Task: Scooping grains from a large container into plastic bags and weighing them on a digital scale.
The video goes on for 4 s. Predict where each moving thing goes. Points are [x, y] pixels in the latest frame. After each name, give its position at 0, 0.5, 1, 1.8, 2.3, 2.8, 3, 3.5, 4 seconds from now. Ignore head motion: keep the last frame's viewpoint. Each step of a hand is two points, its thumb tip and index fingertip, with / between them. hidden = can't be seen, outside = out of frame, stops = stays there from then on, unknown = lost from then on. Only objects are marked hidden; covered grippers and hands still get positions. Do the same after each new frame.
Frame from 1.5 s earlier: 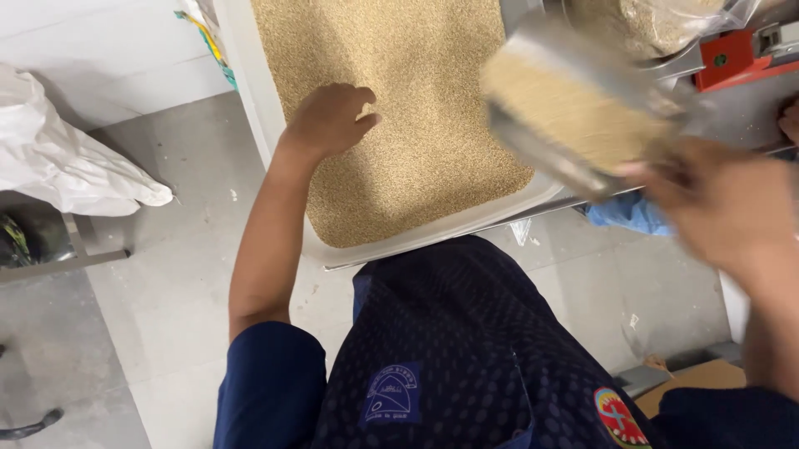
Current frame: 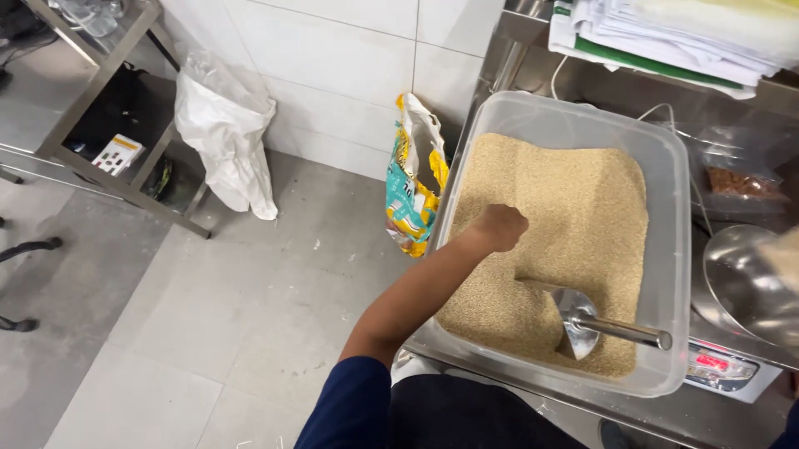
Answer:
empty clear plastic bag: hidden hidden hidden [601, 340] [568, 320] [311, 408] [316, 416] [407, 371] [391, 336]
left hand: [512, 236]/[511, 232] [522, 237]/[518, 235] [537, 239]/[530, 232] [481, 363]/[543, 310] [473, 300]/[474, 312] outside outside [426, 442]/[424, 415] [382, 346]/[384, 334]

